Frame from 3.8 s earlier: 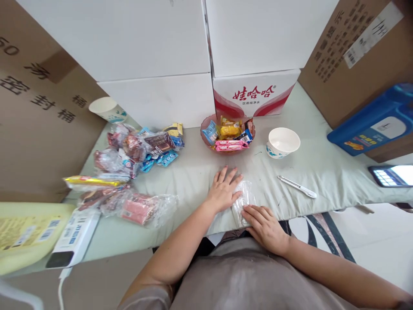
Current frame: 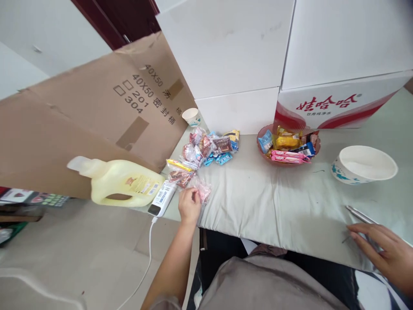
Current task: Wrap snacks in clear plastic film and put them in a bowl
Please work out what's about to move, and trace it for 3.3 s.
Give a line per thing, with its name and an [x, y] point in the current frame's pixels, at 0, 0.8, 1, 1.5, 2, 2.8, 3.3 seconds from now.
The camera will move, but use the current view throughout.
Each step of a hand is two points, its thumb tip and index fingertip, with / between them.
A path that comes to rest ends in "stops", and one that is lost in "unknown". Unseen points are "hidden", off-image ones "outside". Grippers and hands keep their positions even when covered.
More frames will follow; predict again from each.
pink snack pack in clear plastic wrap: [201, 191] [281, 199] [281, 201] [291, 210] [289, 208] [294, 210] [288, 220]
white utility knife: [365, 218] [313, 213] [303, 212] [382, 214] stops
left hand: [195, 191]/[198, 191] [278, 222]/[288, 218] [268, 217]/[276, 213] [271, 201]/[273, 196] [262, 201]/[266, 198] [272, 215]/[281, 217] [279, 224]/[289, 210]

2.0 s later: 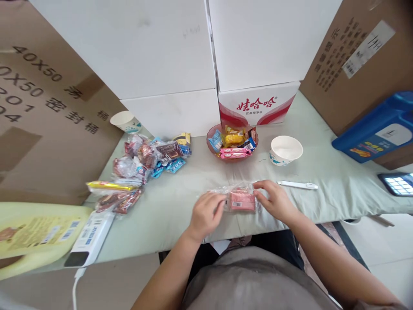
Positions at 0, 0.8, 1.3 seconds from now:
pink snack pack in clear plastic wrap: [241, 201] [242, 201] [244, 211]
left hand: [218, 201]/[222, 196] [227, 212]/[236, 211] [238, 217]/[244, 201]
right hand: [257, 191]/[256, 185] [261, 197]/[254, 194] [260, 199]/[255, 188]

